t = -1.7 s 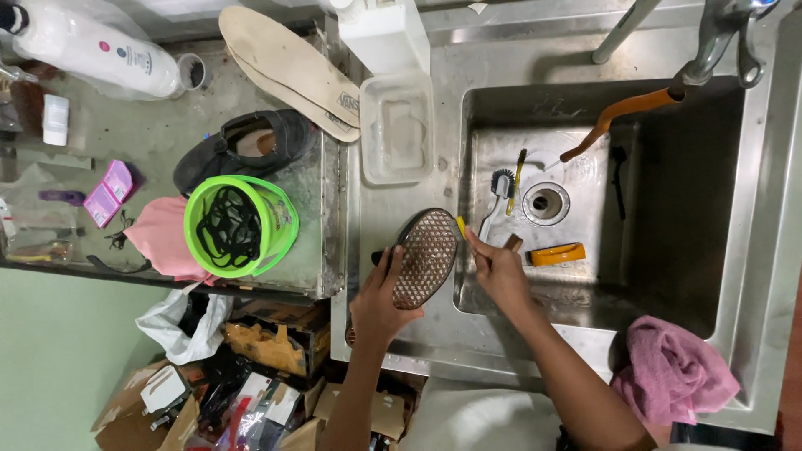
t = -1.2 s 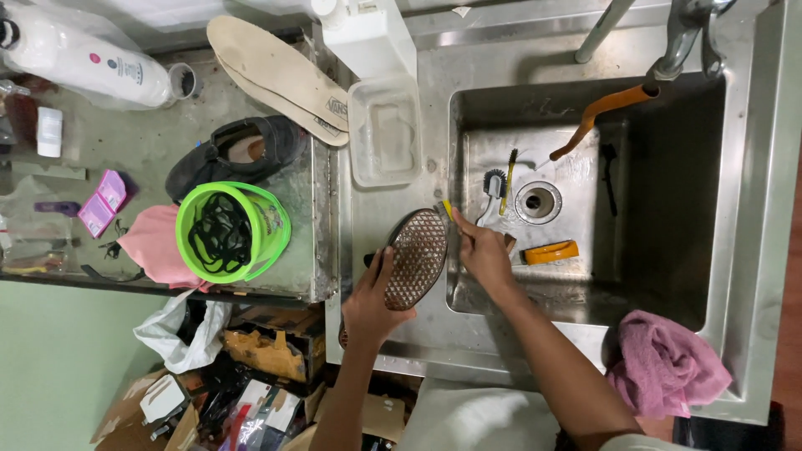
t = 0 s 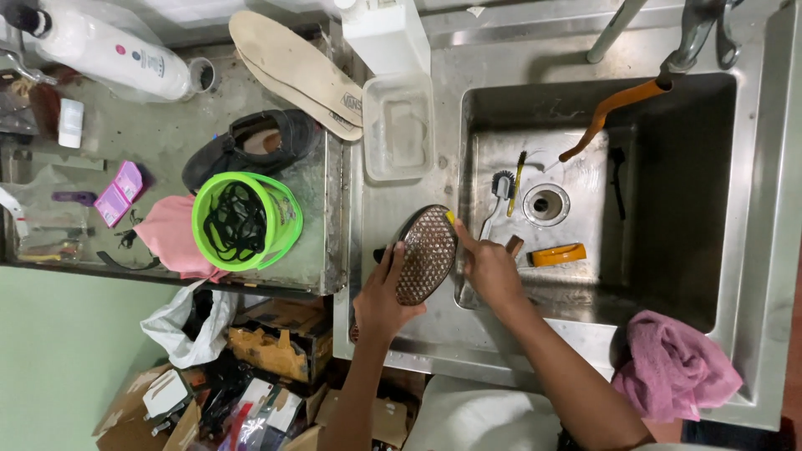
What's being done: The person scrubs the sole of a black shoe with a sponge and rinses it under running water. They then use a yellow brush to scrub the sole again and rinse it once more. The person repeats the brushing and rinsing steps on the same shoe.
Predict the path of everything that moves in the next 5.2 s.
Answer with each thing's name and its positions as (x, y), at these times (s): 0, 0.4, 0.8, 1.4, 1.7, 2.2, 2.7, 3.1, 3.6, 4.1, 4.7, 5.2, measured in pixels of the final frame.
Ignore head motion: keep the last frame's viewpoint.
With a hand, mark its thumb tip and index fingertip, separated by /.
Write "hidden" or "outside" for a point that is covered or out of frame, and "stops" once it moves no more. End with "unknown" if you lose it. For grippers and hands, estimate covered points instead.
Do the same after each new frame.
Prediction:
yellow-handled brush: (455, 223) (456, 212) (452, 200) (447, 235) (452, 238) (453, 252) (442, 235) (443, 241) (443, 257) (436, 215) (445, 241) (457, 209)
right hand: (469, 260)/(453, 223) (472, 250)/(453, 214) (470, 237)/(453, 205) (468, 264)/(448, 235) (473, 271)/(451, 238) (471, 273)/(453, 248) (463, 261)/(447, 240) (461, 266)/(443, 242) (459, 273)/(441, 248) (452, 242)/(438, 222) (468, 264)/(448, 235) (472, 241)/(457, 216)

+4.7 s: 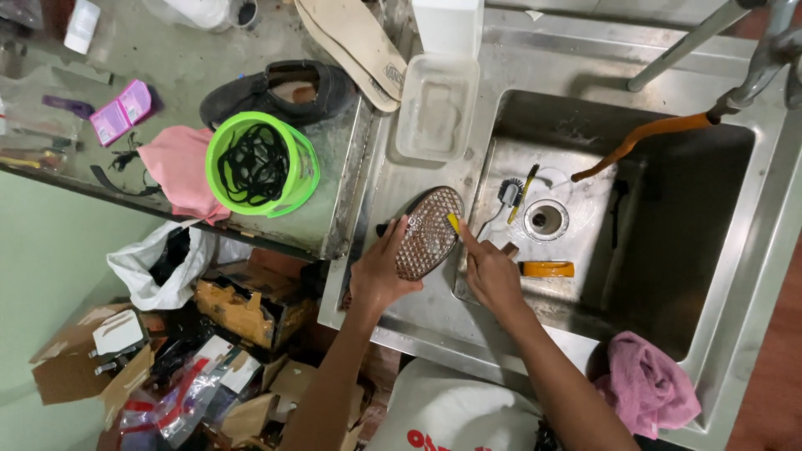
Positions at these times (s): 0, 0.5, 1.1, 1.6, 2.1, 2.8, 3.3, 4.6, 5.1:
yellow-handled brush: (456, 227) (472, 199) (459, 244) (461, 234) (464, 199) (447, 199) (427, 217) (452, 204) (630, 233)
left hand: (419, 283)/(404, 212) (420, 280)/(407, 216) (420, 282)/(405, 215) (420, 280)/(405, 215) (419, 280)/(404, 214) (420, 280)/(403, 213) (424, 277)/(404, 215) (425, 280)/(403, 213) (400, 301)/(377, 248)
right hand: (474, 253)/(461, 221) (480, 232)/(471, 205) (472, 277)/(461, 244) (470, 273)/(461, 240) (472, 224)/(462, 198) (445, 234)/(423, 218) (447, 238)/(428, 208) (459, 257)/(446, 211) (616, 239)/(608, 231)

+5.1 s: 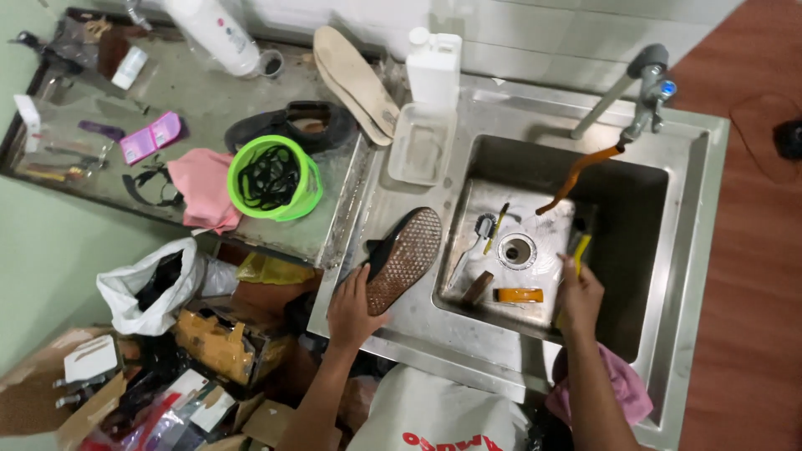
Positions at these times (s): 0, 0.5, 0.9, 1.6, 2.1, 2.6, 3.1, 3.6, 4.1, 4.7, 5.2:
black shoe with brown waffle sole: (400, 262) (486, 256) (488, 256) (494, 270) (492, 274) (492, 272) (510, 263) (534, 260) (515, 260) (398, 267) (388, 262)
yellow-handled brush: (580, 253) (579, 188) (573, 226) (592, 250) (587, 251) (580, 258) (585, 244) (610, 252) (612, 249) (509, 272) (433, 168)
orange faucet hose: (576, 168) (568, 177) (568, 203) (596, 219) (595, 214) (595, 219) (582, 208) (575, 173) stops
left hand: (385, 315)/(367, 263) (458, 300)/(457, 245) (473, 286)/(470, 248) (483, 296)/(479, 260) (481, 301)/(477, 264) (482, 300)/(476, 262) (493, 296)/(487, 256) (500, 305)/(490, 267) (480, 307)/(459, 273) (381, 308)/(363, 272) (370, 314)/(362, 264)
right hand: (569, 258)/(563, 253) (552, 195)/(569, 176) (560, 233)/(567, 234) (578, 248)/(578, 256) (570, 250)/(565, 258) (563, 253)/(558, 263) (569, 248)/(572, 255) (606, 267)/(604, 254) (614, 270)/(607, 254) (516, 278)/(516, 265) (447, 184)/(443, 177)

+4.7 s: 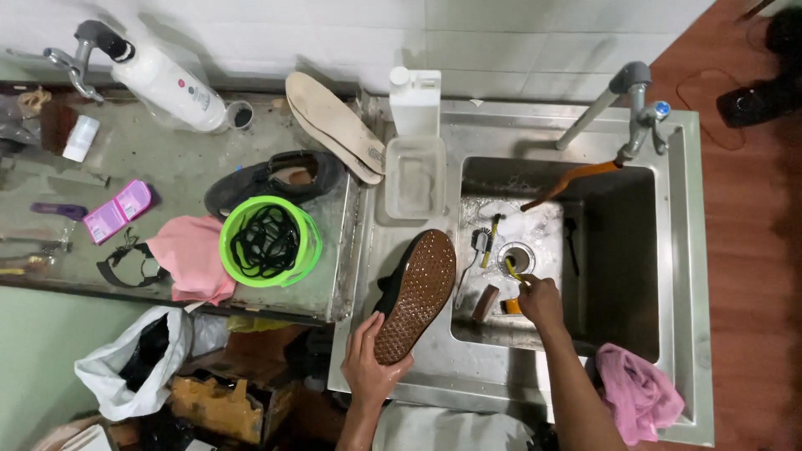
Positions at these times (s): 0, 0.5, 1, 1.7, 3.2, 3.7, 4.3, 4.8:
black shoe with brown waffle sole: (415, 296) (402, 291) (412, 288) (409, 289) (402, 288) (404, 283) (405, 284) (408, 292)
yellow-handled brush: (515, 272) (427, 185) (451, 264) (443, 262) (436, 251) (435, 249) (436, 256) (434, 268)
left hand: (405, 340)/(381, 308) (393, 348)/(375, 298) (400, 351)/(389, 289) (406, 342)/(385, 283) (397, 337)/(375, 279) stops
right hand: (524, 278)/(520, 263) (444, 198)/(438, 192) (461, 305)/(452, 271) (446, 295)/(444, 265) (469, 286)/(444, 254) (461, 280)/(440, 250) (468, 287)/(444, 258) (459, 293)/(439, 266)

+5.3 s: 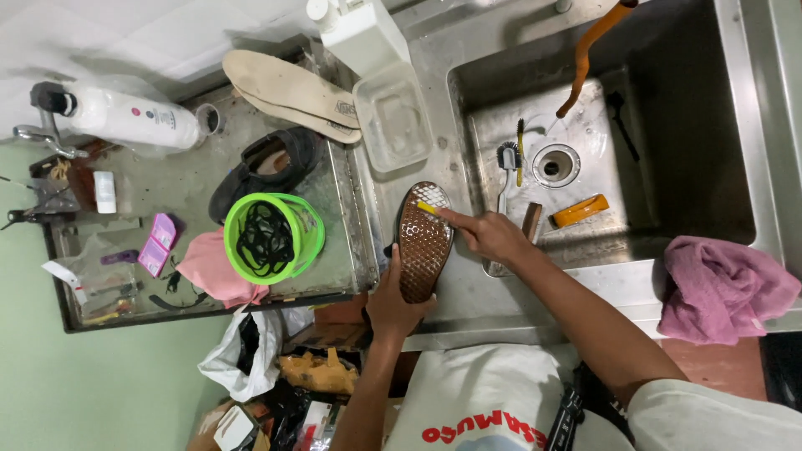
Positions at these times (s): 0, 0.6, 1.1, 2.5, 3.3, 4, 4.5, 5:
yellow-handled brush: (430, 209) (448, 241) (443, 250) (429, 254) (450, 253) (444, 239) (429, 199) (429, 188)
right hand: (471, 241)/(442, 220) (474, 274)/(453, 243) (471, 286)/(450, 257) (463, 289)/(440, 262) (478, 295)/(453, 263) (471, 274)/(447, 242) (455, 234)/(434, 204) (451, 225)/(431, 196)

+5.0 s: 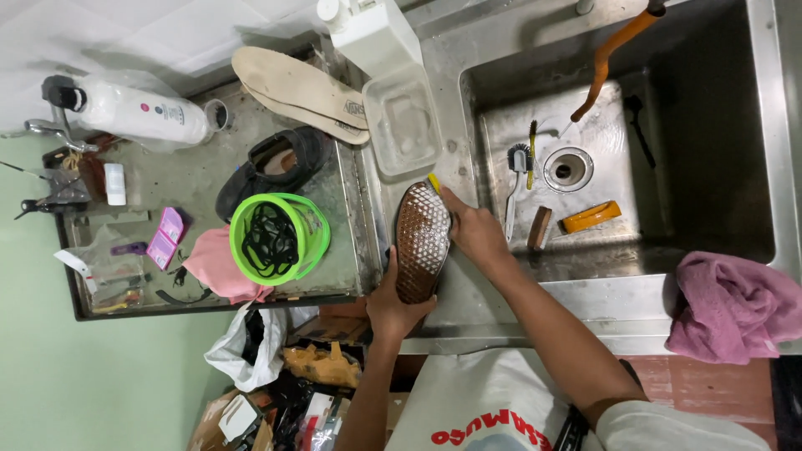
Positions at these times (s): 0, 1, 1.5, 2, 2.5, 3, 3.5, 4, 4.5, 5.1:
yellow-handled brush: (437, 187) (412, 249) (418, 257) (423, 246) (442, 268) (476, 268) (445, 274) (453, 281) (430, 257) (426, 266)
left hand: (435, 296)/(392, 246) (435, 301)/(398, 249) (439, 300)/(398, 246) (438, 299)/(397, 245) (442, 300)/(403, 244) (442, 319)/(402, 269) (436, 323)/(402, 268) stops
right hand: (459, 225)/(439, 195) (442, 282)/(421, 249) (453, 286)/(427, 255) (461, 282)/(435, 254) (476, 299)/(450, 270) (492, 275)/(494, 283) (454, 279)/(473, 298) (457, 284)/(476, 306) (446, 265)/(464, 288) (439, 276)/(467, 293)

